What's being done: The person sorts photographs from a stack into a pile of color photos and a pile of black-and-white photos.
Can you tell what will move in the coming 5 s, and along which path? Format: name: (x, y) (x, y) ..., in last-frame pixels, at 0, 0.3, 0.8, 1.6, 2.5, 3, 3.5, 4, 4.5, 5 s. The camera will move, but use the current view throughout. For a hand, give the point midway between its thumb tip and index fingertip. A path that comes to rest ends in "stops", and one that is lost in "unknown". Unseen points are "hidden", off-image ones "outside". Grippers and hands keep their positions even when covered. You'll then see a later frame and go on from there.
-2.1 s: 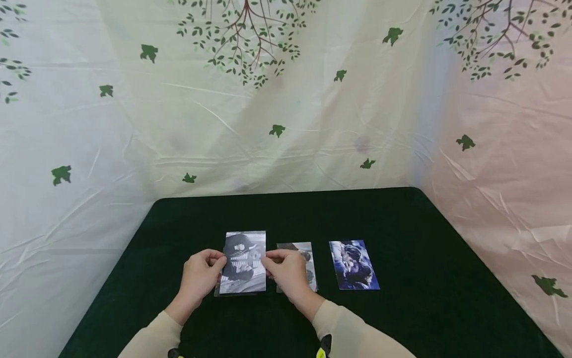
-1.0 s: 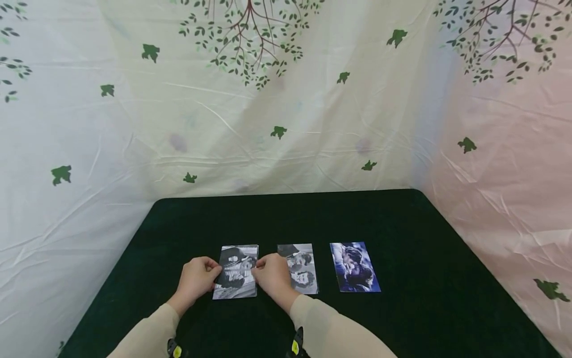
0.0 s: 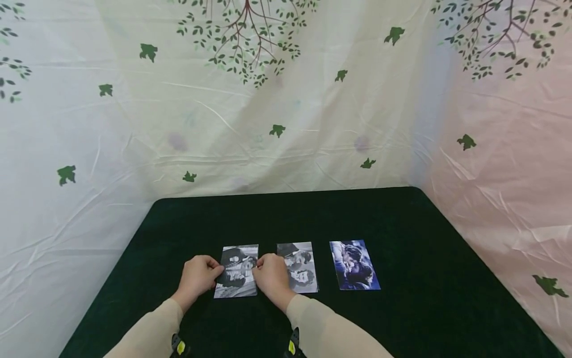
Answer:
left hand: (222, 269) (222, 269) (223, 263) (281, 262) (284, 264) (285, 265) (282, 262) (279, 259) (279, 251) (276, 246)
right hand: (256, 268) (256, 267) (269, 254) (312, 258) (309, 260) (308, 260) (307, 261) (307, 260) (308, 258) (308, 251)

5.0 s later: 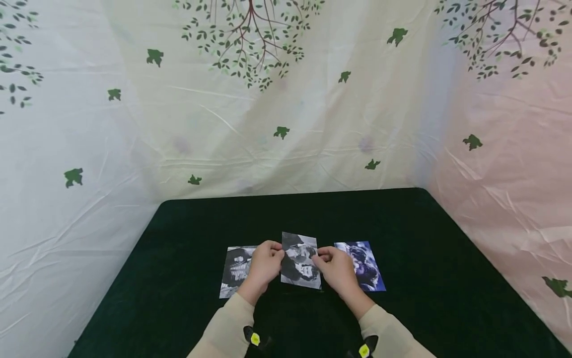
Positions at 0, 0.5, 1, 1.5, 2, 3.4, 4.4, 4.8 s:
black-and-white photo of two faces: (300, 261) (273, 258) (241, 262) (242, 268) (243, 272) stops
left hand: (283, 249) (257, 250) (225, 255) (227, 261) (229, 265) (230, 267) (233, 262) (266, 265)
right hand: (315, 254) (292, 251) (260, 256) (260, 262) (261, 264) (262, 267) (266, 260) (311, 258)

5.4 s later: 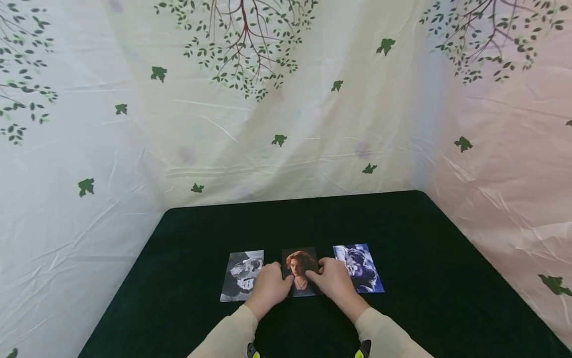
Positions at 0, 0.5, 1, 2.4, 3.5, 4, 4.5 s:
color portrait photo of a red-haired woman: (301, 271) (300, 272) (299, 269) (328, 257) (355, 267) stops
left hand: (288, 273) (289, 275) (289, 273) (312, 258) (339, 263) stops
right hand: (313, 268) (310, 269) (310, 264) (344, 245) (370, 259) stops

